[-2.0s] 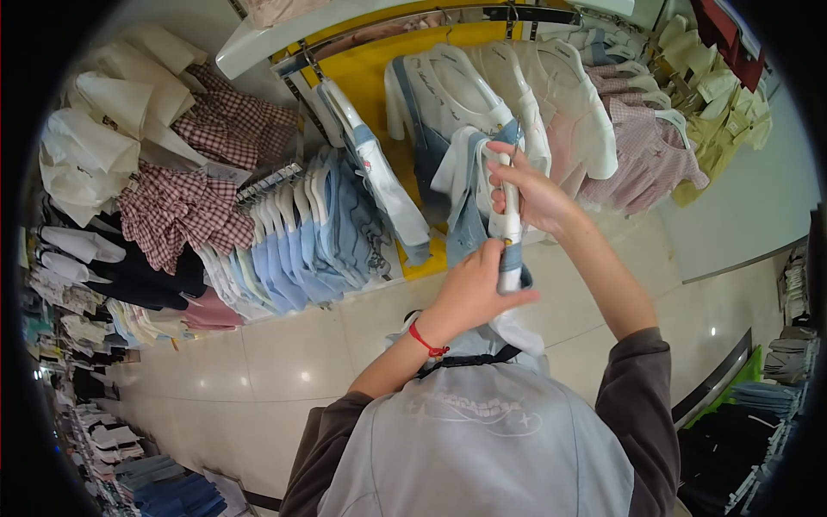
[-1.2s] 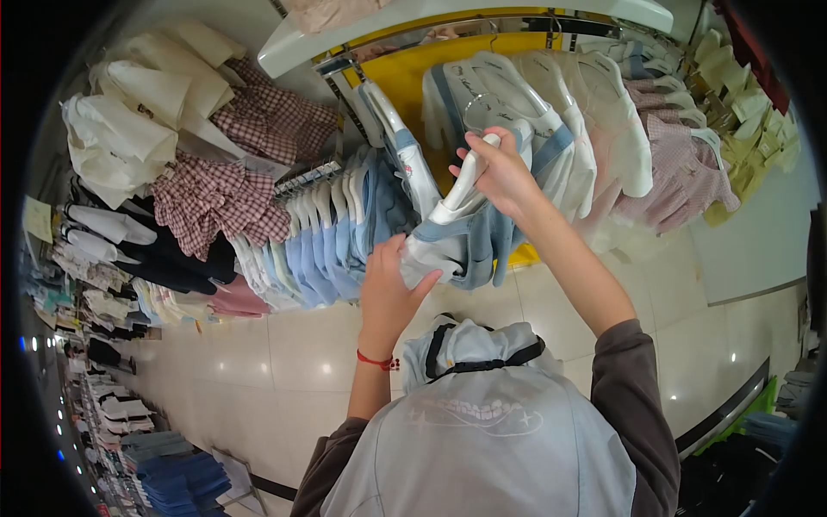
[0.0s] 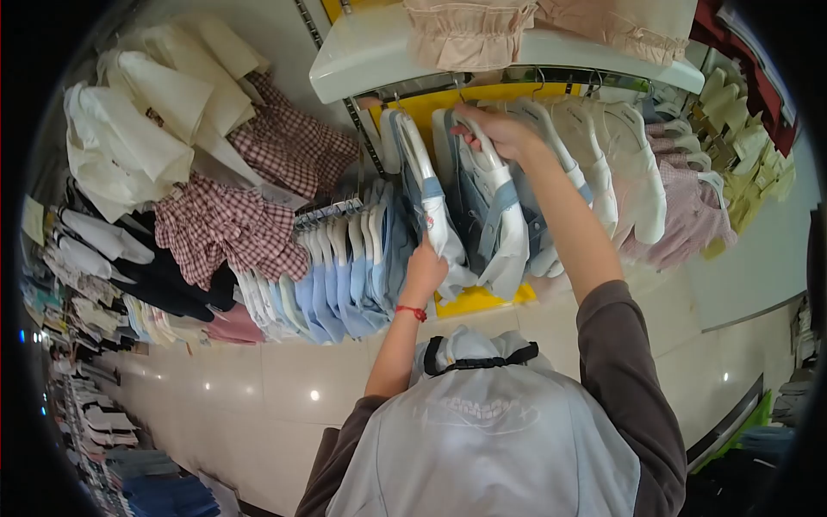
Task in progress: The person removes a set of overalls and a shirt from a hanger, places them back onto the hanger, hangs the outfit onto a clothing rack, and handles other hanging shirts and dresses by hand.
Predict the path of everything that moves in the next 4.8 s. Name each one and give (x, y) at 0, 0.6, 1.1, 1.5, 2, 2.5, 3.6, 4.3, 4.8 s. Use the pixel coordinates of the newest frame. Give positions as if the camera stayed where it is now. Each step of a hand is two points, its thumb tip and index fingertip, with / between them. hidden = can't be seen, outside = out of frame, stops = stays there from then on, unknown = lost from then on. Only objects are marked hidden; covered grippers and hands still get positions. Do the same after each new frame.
white shirt with denim overalls on hanger: (492, 207) (496, 209) (526, 218) (528, 217) (484, 236) (487, 230) (494, 214) (493, 217) (493, 224)
left hand: (438, 255)/(430, 231) (460, 342)/(464, 330) (482, 251)/(462, 230) (489, 240)/(483, 222) (463, 313)/(467, 307) (435, 288)/(433, 289) (467, 293)/(456, 278) (479, 337)/(473, 327) (479, 337)/(472, 330)
right hand: (458, 107)/(457, 117) (548, 248)/(550, 241) (625, 247)/(617, 252) (640, 255)/(624, 249) (510, 286)/(514, 273) (529, 300)/(539, 295) (469, 260)/(470, 271) (524, 225)/(521, 238) (511, 286)/(484, 298)

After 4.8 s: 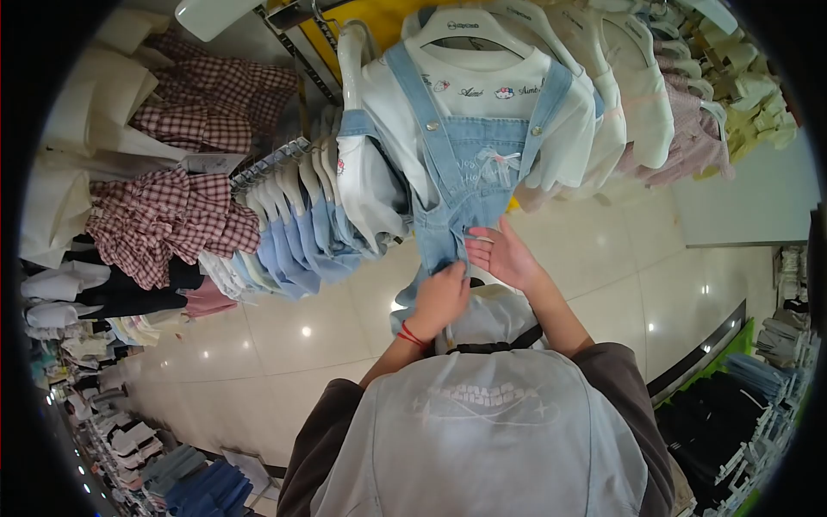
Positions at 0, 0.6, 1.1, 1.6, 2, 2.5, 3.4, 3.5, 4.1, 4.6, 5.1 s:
white shirt with denim overalls on hanger: (473, 145) (470, 147) (475, 150) (474, 152) (476, 149) (479, 141) (472, 144) (472, 145) (468, 143) (474, 136) (492, 130)
left hand: (469, 280)/(460, 273) (443, 272)/(441, 260) (443, 263)/(441, 253) (452, 274)/(459, 261) (469, 279)/(473, 275) (465, 265)/(460, 263) (465, 298)/(466, 287) (472, 288)/(466, 271) (458, 281)/(442, 280) (463, 199)/(447, 160) (474, 177)/(473, 175)
right hand: (501, 217)/(470, 232) (517, 220)/(480, 228) (475, 253)/(482, 246) (455, 268)/(461, 257) (467, 261)/(476, 255) (491, 239)/(496, 237) (445, 270)/(455, 255) (444, 273)/(454, 256) (498, 165)/(507, 140) (493, 173)/(496, 166) (497, 182)/(505, 164)

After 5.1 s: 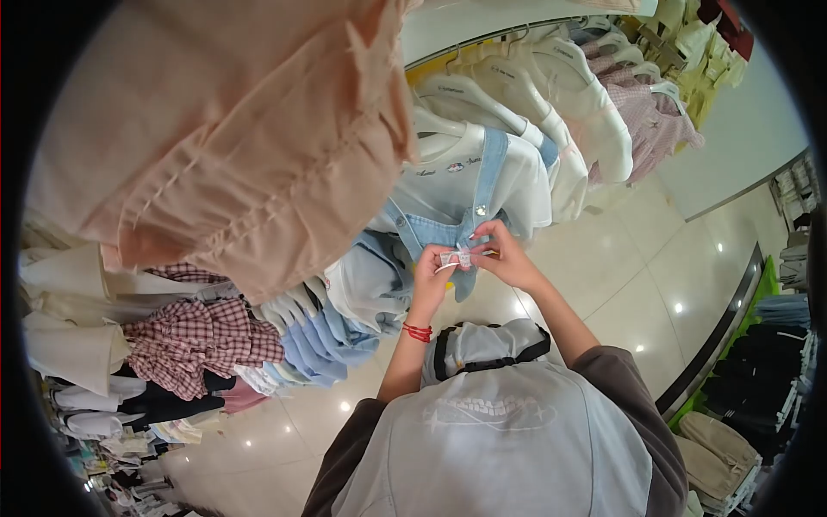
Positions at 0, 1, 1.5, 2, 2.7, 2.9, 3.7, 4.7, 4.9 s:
white shirt with denim overalls on hanger: (459, 209) (445, 220) (441, 228) (447, 228) (449, 228) (448, 229) (446, 188) stops
white shirt with denim overalls on hanger: (366, 271) (366, 271) (366, 271) (366, 271) (366, 271) (366, 271) (376, 232) (358, 231) (357, 239)
left hand: (454, 257)/(453, 255) (464, 293)/(453, 282) (449, 279)/(447, 278) (476, 290)/(458, 280) (453, 288)/(444, 288) (453, 289)/(445, 290) (407, 257)/(394, 240) (454, 327)/(453, 328) (372, 286)/(379, 287)
right hand: (475, 257)/(478, 238) (482, 269)/(481, 260) (492, 257)/(480, 259) (481, 272)/(470, 267) (496, 262)/(480, 255) (497, 260)/(480, 253) (409, 272)/(416, 236) (395, 261)/(402, 253) (405, 253)/(402, 244)

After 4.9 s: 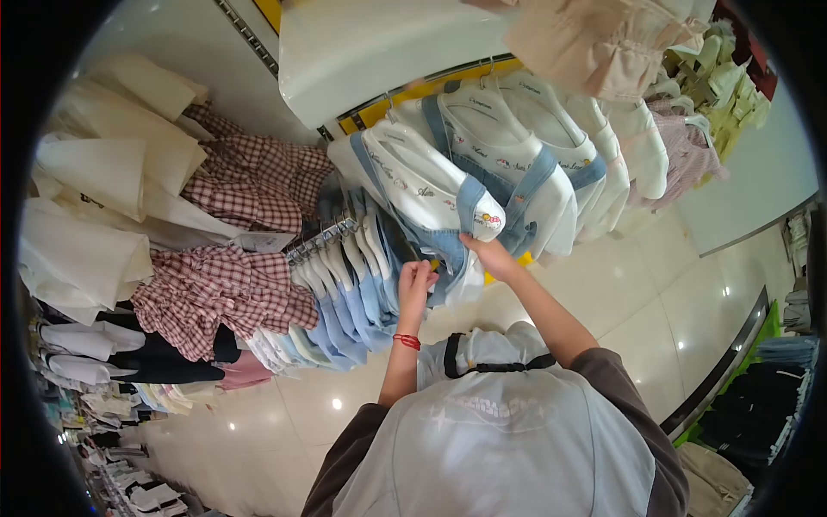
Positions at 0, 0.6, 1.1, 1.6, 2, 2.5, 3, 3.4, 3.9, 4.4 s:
white shirt with denim overalls on hanger: (426, 207) (435, 215) (436, 217) (429, 228) (433, 224) (429, 226) (436, 220) (467, 204) stops
white shirt with denim overalls on hanger: (563, 145) (563, 145) (563, 145) (563, 145) (563, 145) (563, 145) (563, 145) (563, 145) (569, 141) (583, 150)
left hand: (423, 263)/(428, 265) (461, 269)/(464, 265) (445, 277)/(445, 274) (448, 279)/(454, 271) (443, 280)/(449, 278) (439, 282)/(442, 280) (493, 310)/(491, 306) (553, 298)/(552, 276) (593, 212)/(585, 194) (607, 219)/(606, 198)
right hand: (461, 235)/(457, 227) (468, 275)/(468, 251) (479, 251)/(481, 243) (462, 274)/(463, 265) (474, 264)/(477, 256) (471, 263)/(476, 257) (485, 317)/(481, 307) (521, 307)/(519, 301) (596, 214)/(597, 204) (591, 210)/(586, 195)

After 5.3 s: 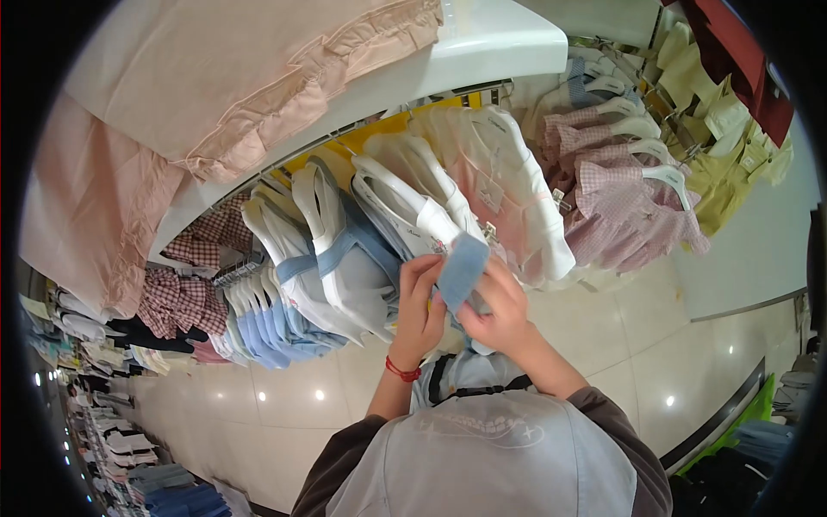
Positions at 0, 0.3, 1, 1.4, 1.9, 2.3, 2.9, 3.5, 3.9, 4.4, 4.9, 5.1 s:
white shirt with denim overalls on hanger: (416, 235) (409, 230) (409, 233) (421, 230) (418, 241) (414, 246) (432, 245) (415, 247) (401, 252) stops
left hand: (450, 294)/(442, 261) (470, 304)/(455, 280) (432, 291)/(413, 273) (442, 274)/(438, 270) (445, 312)/(441, 311) (422, 311)/(408, 284) (425, 277)/(414, 270) (401, 270)/(396, 269) (411, 324)/(408, 319) (399, 311)/(399, 316) (409, 325)/(405, 317) (404, 323)/(399, 323)
right hand: (457, 294)/(457, 272) (444, 269)/(444, 235) (470, 278)/(474, 267) (521, 291)/(524, 281) (452, 317)/(458, 309) (452, 303)/(451, 297) (494, 273)/(497, 273) (447, 296)/(450, 285) (428, 307)/(427, 302) (408, 326)/(410, 317) (404, 331)/(409, 319) (404, 334)/(409, 323)

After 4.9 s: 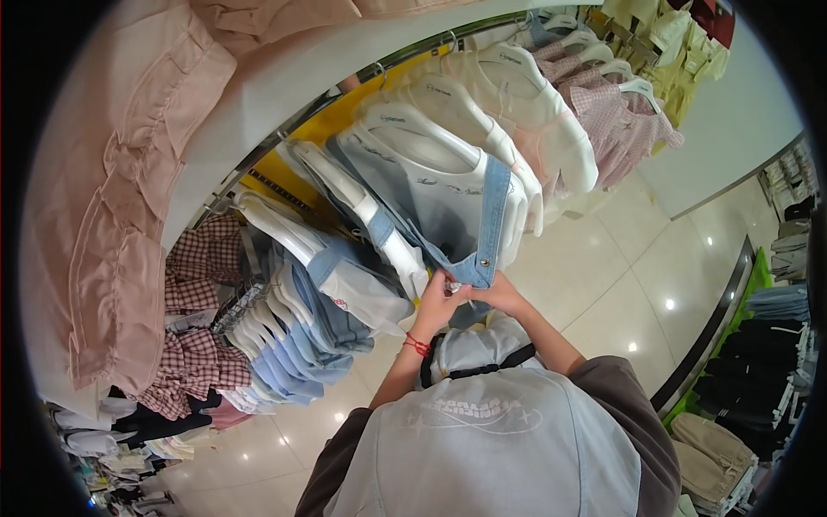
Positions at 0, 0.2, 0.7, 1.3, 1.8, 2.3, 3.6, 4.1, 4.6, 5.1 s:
white shirt with denim overalls on hanger: (442, 209) (439, 210) (436, 215) (429, 193) (429, 193) (410, 199) (423, 206) (423, 206) (423, 206) (412, 209)
white and pink dress on hanger: (488, 140) (488, 140) (488, 140) (488, 140) (504, 150) (495, 133) (541, 149) (536, 147) (548, 137) (597, 137)
left hand: (465, 285)/(455, 279) (457, 286)/(451, 288) (423, 278)/(423, 281) (506, 225)/(476, 194) (474, 203)/(471, 196) (445, 209)/(425, 192) (494, 237)/(495, 236) (489, 246)/(488, 245) (491, 243)/(491, 242) (457, 210)/(428, 198)
right hand: (464, 292)/(461, 278) (465, 294)/(462, 283) (485, 300)/(487, 294) (468, 332)/(464, 324) (494, 260)/(498, 239) (466, 200)/(474, 189) (498, 252)/(504, 234) (507, 242)/(506, 239) (514, 237)/(509, 240) (556, 202)/(551, 205)

